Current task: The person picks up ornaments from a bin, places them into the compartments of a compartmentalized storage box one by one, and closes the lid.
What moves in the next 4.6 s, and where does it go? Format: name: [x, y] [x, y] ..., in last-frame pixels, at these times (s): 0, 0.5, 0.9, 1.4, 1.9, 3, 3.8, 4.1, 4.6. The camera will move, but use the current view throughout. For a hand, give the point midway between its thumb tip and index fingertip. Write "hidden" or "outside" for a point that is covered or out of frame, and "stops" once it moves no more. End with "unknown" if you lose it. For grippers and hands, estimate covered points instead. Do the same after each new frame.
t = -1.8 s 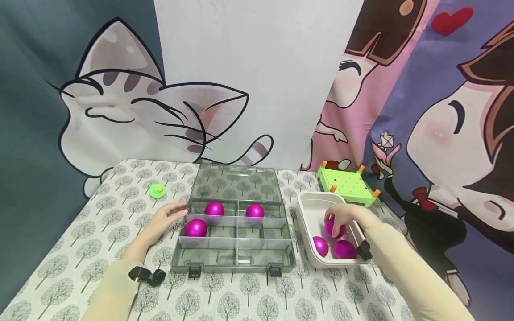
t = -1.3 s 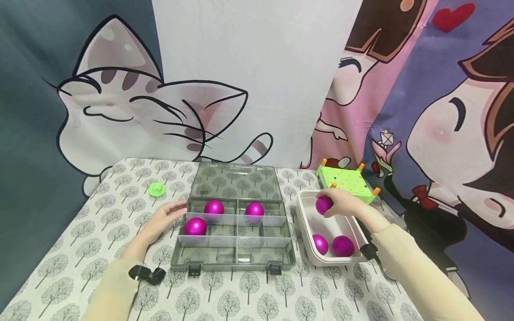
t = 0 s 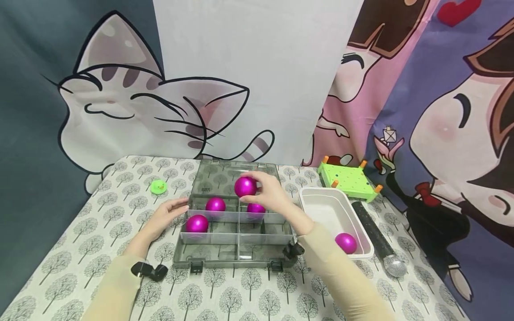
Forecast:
magenta ball ornament: [246, 187] [225, 203] [224, 214] [223, 220] [223, 221] [226, 227] stops
right hand: [238, 189] [217, 205] [217, 217] [216, 224] [216, 225] [222, 218] [276, 191] [301, 201] [317, 222]

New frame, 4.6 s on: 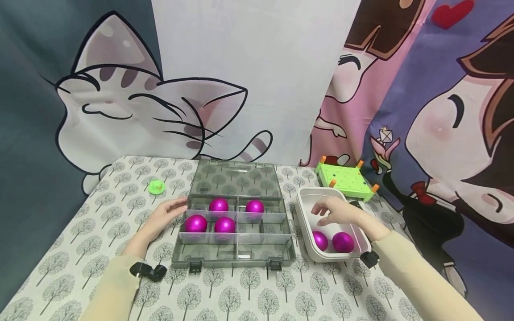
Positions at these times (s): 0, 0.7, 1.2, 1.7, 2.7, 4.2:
magenta ball ornament: [320, 241] [318, 239] [318, 238] [318, 238] [321, 211] [252, 216]
right hand: [315, 221] [317, 246] [317, 246] [318, 247] [318, 216] [247, 219]

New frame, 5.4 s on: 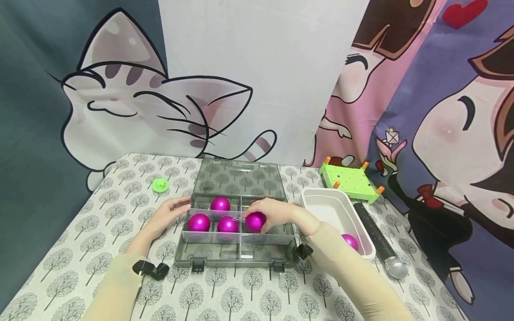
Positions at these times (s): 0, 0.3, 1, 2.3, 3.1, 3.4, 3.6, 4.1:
right hand: [251, 227] [251, 227] [256, 217] [333, 235] [344, 254] stops

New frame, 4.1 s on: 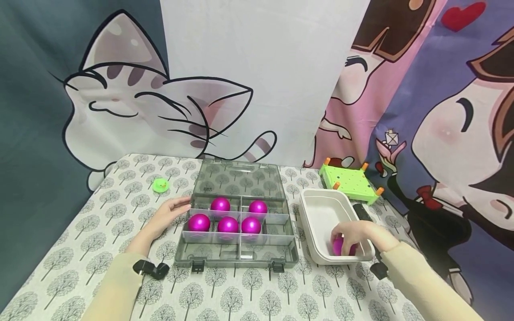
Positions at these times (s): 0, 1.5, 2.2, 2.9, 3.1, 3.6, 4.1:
magenta ball ornament: [343, 245] [286, 209] [278, 223] stops
right hand: [341, 253] [280, 215] [273, 228] stops

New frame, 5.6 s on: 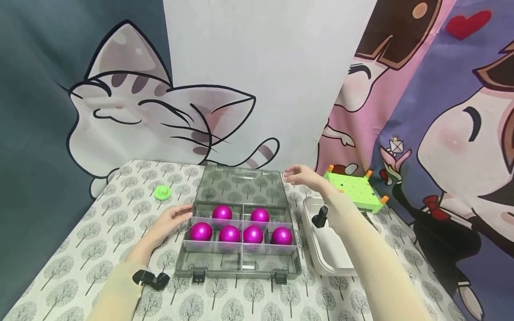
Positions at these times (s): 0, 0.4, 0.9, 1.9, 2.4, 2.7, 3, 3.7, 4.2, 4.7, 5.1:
translucent gray storage box lid: [242, 185] [242, 185] [241, 187] [243, 178] [245, 173] [246, 170] [246, 171] [247, 177] [247, 185] [244, 203] [243, 216]
left hand: [189, 210] [190, 211] [189, 211] [190, 211] [190, 210] [189, 211] [189, 210] [190, 208] [185, 189] [182, 205] [183, 210]
right hand: [284, 177] [285, 188] [282, 197] unknown

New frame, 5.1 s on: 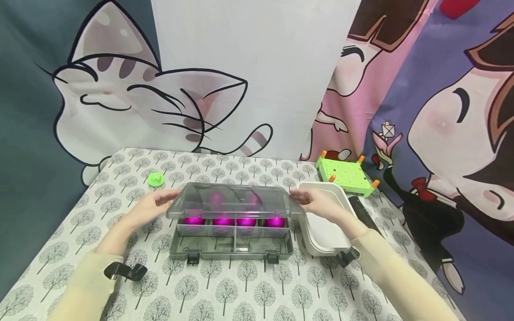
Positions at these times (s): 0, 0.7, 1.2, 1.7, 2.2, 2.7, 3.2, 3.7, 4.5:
translucent gray storage box lid: [235, 202] [233, 214] [233, 219] stops
left hand: [176, 197] [177, 208] [178, 212] [177, 214] [177, 210] [189, 238] [186, 249] stops
right hand: [294, 201] [291, 213] [291, 214] [289, 217] [277, 207] [219, 218] [194, 242] [194, 248] [199, 247]

